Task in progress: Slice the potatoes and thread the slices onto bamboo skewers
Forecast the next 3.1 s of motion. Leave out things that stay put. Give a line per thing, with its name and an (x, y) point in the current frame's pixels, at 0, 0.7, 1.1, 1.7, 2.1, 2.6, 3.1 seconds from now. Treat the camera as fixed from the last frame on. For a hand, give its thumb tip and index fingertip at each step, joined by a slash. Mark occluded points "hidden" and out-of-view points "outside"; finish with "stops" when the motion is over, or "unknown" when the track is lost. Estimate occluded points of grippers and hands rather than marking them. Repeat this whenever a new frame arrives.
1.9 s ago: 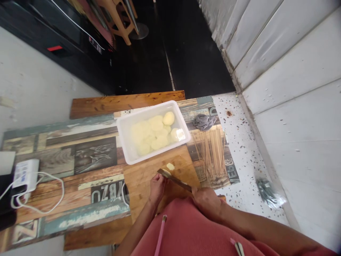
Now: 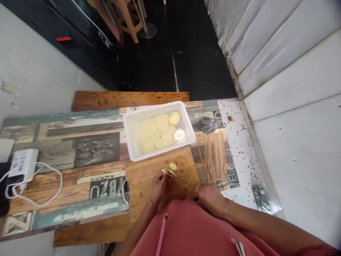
dark cleaver with wooden handle: (182, 180) (183, 179) (181, 178) (182, 177) (182, 177) (172, 172) (168, 172)
right hand: (198, 195)/(199, 192) (198, 192)/(198, 191) (194, 190)/(196, 188) (196, 186)/(198, 188) (196, 185)/(197, 186) (184, 181)/(185, 179) (179, 180)/(180, 177)

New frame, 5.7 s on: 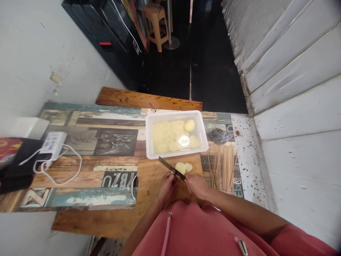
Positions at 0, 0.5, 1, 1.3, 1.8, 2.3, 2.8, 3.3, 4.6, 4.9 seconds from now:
dark cleaver with wooden handle: (176, 172) (174, 172) (180, 169) (204, 163) (212, 168) (213, 167) (215, 169) (215, 169) (222, 174) (221, 178)
small pile of potato slices: (180, 168) (180, 168) (180, 168) (181, 171) (179, 176) hidden hidden hidden hidden hidden
left hand: (176, 172)/(174, 179) (176, 173)/(174, 178) (179, 178)/(177, 181) (180, 177)/(186, 163) (181, 182)/(182, 179) (175, 145)/(167, 136) (194, 183)/(195, 173) (188, 181)/(192, 174) (193, 129)/(189, 124) (195, 130)/(193, 121)
right hand: (188, 182)/(187, 181) (187, 182)/(186, 180) (193, 180)/(192, 179) (215, 178)/(214, 179) (222, 183)/(220, 182) (223, 183)/(221, 181) (225, 183)/(222, 181) (225, 183)/(222, 183) (231, 188)/(227, 187) (231, 194)/(227, 193)

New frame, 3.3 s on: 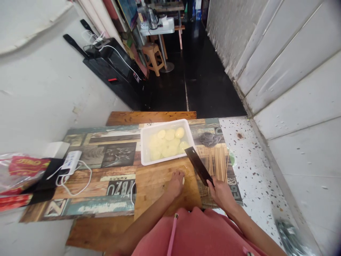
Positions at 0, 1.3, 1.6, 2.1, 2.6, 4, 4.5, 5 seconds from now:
dark cleaver with wooden handle: (201, 169) (208, 172) (208, 177) (205, 173) (203, 175) (193, 172) (185, 178) (184, 181)
large peeled potato: (180, 132) (180, 132) (181, 132) (168, 130) (154, 140) (150, 148) (167, 179) (168, 182)
left hand: (181, 184)/(185, 177) (182, 135)/(178, 131) (185, 136)/(183, 128) (167, 120)/(171, 124) (161, 137)/(159, 137) (151, 147)/(154, 142) (168, 184)/(167, 171) (167, 190)/(170, 178)
right hand: (209, 180)/(209, 181) (215, 184)/(214, 185) (216, 190)/(214, 191) (213, 186)/(212, 188) (212, 188)/(211, 190) (202, 183)/(203, 187) (197, 188)/(198, 192) (196, 190)/(196, 192)

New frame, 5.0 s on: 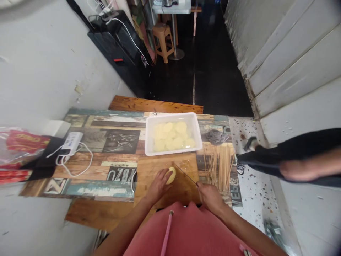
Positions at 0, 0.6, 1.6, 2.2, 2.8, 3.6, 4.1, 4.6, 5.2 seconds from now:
dark cleaver with wooden handle: (188, 176) (184, 181) (184, 180) (185, 181) (196, 177) (189, 180) (183, 180) stops
left hand: (169, 183)/(173, 171) (166, 182)/(171, 180) (165, 182)/(172, 179) (165, 181)/(173, 176) (170, 174)/(170, 168) (163, 174)/(166, 167) (166, 184)/(173, 180) stops
right hand: (199, 187)/(199, 189) (200, 196)/(197, 191) (203, 191)/(200, 192) (203, 191)/(200, 192) (211, 193)/(209, 192) (206, 195)/(202, 194) (200, 191)/(199, 193) stops

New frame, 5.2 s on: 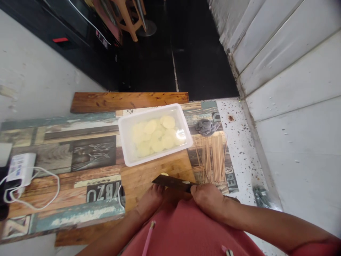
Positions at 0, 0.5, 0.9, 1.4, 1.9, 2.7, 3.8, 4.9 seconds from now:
large peeled potato: (164, 177) (165, 183) (164, 178) (165, 184) (165, 183) (163, 180) (164, 184) (163, 181)
right hand: (198, 192)/(196, 194) (194, 187)/(192, 188) (200, 193)/(197, 194) (193, 189)/(191, 189) unknown

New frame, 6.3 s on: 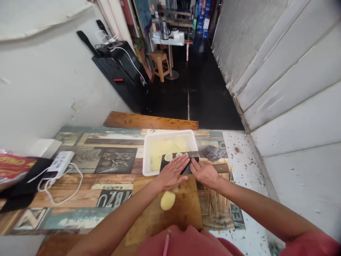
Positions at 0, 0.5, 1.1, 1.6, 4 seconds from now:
dark cleaver with wooden handle: (191, 161) (204, 157) (180, 204) (181, 204) (177, 198)
left hand: (188, 178)/(191, 160) (158, 155)/(158, 148) (163, 211)/(169, 207) (164, 211)/(169, 206) (161, 211)/(170, 198)
right hand: (195, 170)/(191, 164) (215, 166)/(212, 163) (200, 216)/(199, 216) (199, 215)/(198, 216) (196, 207)/(192, 207)

